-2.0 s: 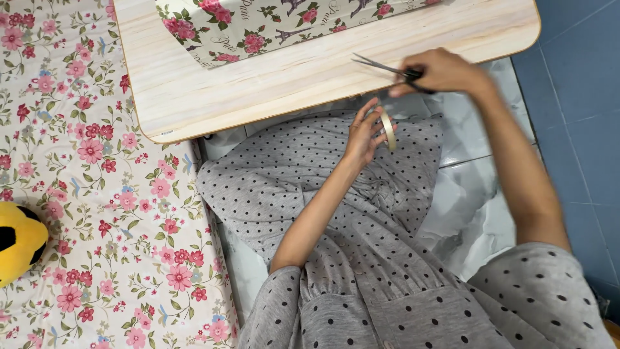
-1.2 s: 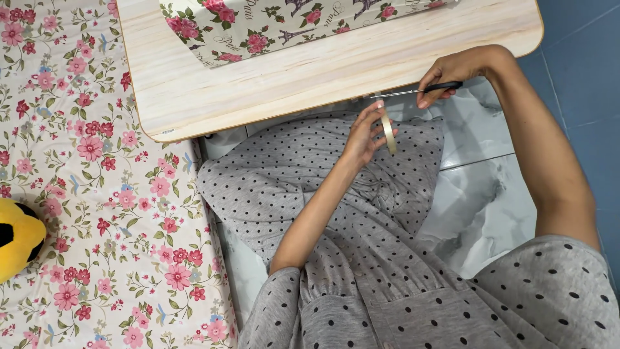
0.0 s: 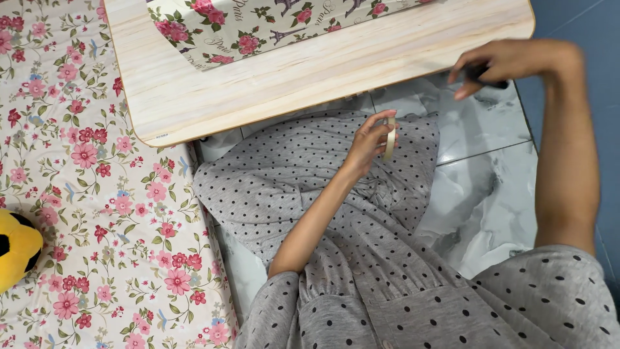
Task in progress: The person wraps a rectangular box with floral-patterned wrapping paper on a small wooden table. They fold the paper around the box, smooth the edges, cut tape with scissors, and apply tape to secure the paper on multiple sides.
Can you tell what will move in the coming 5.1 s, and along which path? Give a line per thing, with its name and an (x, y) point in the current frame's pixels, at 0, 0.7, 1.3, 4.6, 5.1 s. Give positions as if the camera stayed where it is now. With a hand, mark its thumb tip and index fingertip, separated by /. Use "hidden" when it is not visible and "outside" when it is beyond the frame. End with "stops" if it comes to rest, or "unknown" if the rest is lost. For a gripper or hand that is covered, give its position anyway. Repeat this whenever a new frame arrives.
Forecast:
black-handled scissors: (470, 72) (439, 38) stops
roll of clear tape: (390, 139) (352, 149) (311, 151) (298, 123) (298, 123)
box in floral wrapping paper: (286, 22) (286, 22) (286, 22) (286, 22) (306, 0)
left hand: (389, 126)/(394, 113) (350, 138)/(351, 123) (308, 139)/(306, 124) unknown
right hand: (467, 91)/(456, 80) (445, 55)/(451, 34) (305, 129)/(305, 118) (382, 91)/(377, 101) (390, 70)/(389, 77)

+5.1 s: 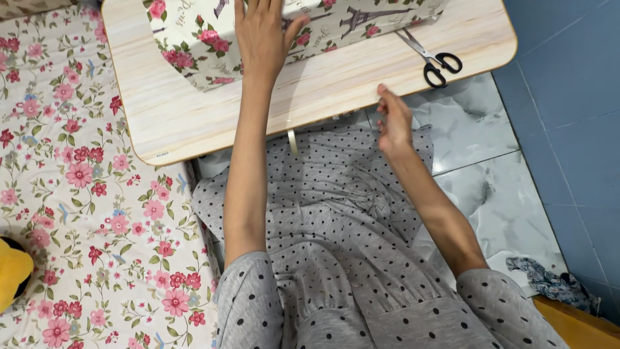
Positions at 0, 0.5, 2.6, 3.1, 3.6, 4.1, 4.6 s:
box in floral wrapping paper: (302, 29) outside outside outside outside outside outside
left hand: (310, 16)/outside (311, 23)/outside (303, 19)/outside outside outside/(187, 7) outside/(184, 0) (168, 0)/(179, 3)
right hand: (383, 84)/(382, 91) outside unknown

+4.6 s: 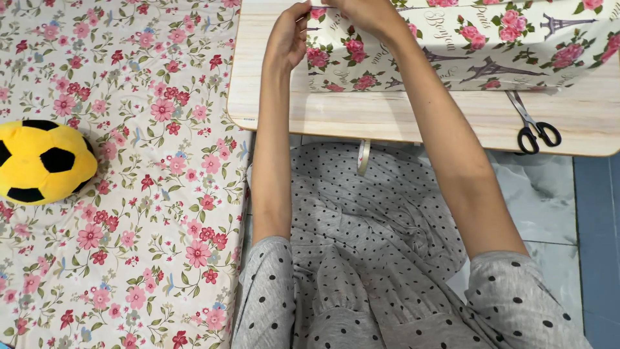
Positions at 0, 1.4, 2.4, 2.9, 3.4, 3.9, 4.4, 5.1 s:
box in floral wrapping paper: (455, 44) (456, 44) (461, 41) (458, 41) (448, 55) (430, 61) (428, 62) (450, 60)
left hand: (305, 4)/(313, 8) (307, 2)/(308, 17) (308, 1)/(309, 16) (310, 9)/(309, 20) (318, 2)/(322, 12) outside/(322, 11) (326, 1)/(327, 10) (327, 6)/(328, 12)
right hand: (326, 1)/(333, 10) (328, 3)/(335, 8) (321, 15)/(332, 16) (325, 17)/(346, 11) unknown

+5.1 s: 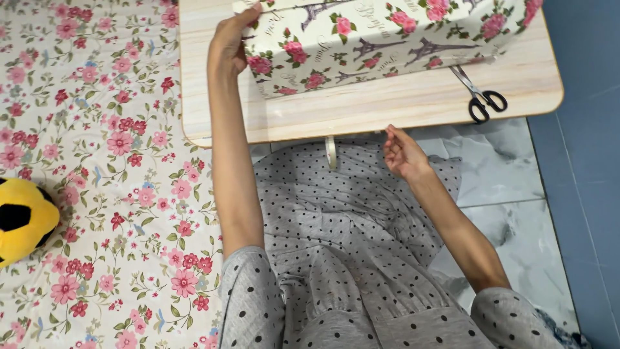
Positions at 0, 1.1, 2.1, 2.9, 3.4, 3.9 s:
left hand: (257, 6)/(262, 12) (255, 12)/(260, 22) (255, 12)/(261, 21) (263, 18)/(265, 21) (262, 18)/(263, 21) (259, 12)/(261, 21)
right hand: (391, 126)/(392, 131) (287, 8)/(287, 3) (284, 15)/(301, 7) (285, 20)/(297, 11) (283, 16)/(305, 2) unknown

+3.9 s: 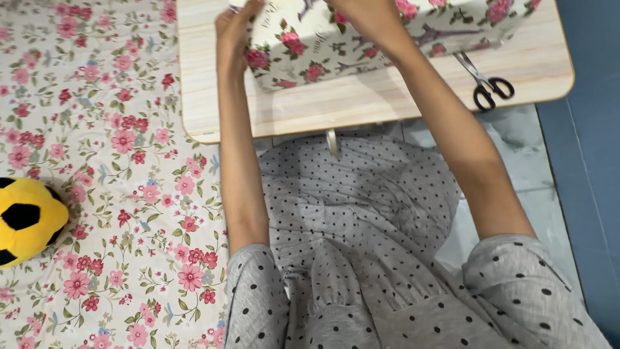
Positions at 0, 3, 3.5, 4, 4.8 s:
box in floral wrapping paper: (383, 34) (363, 22) stops
left hand: (258, 2)/(260, 12) outside outside outside outside

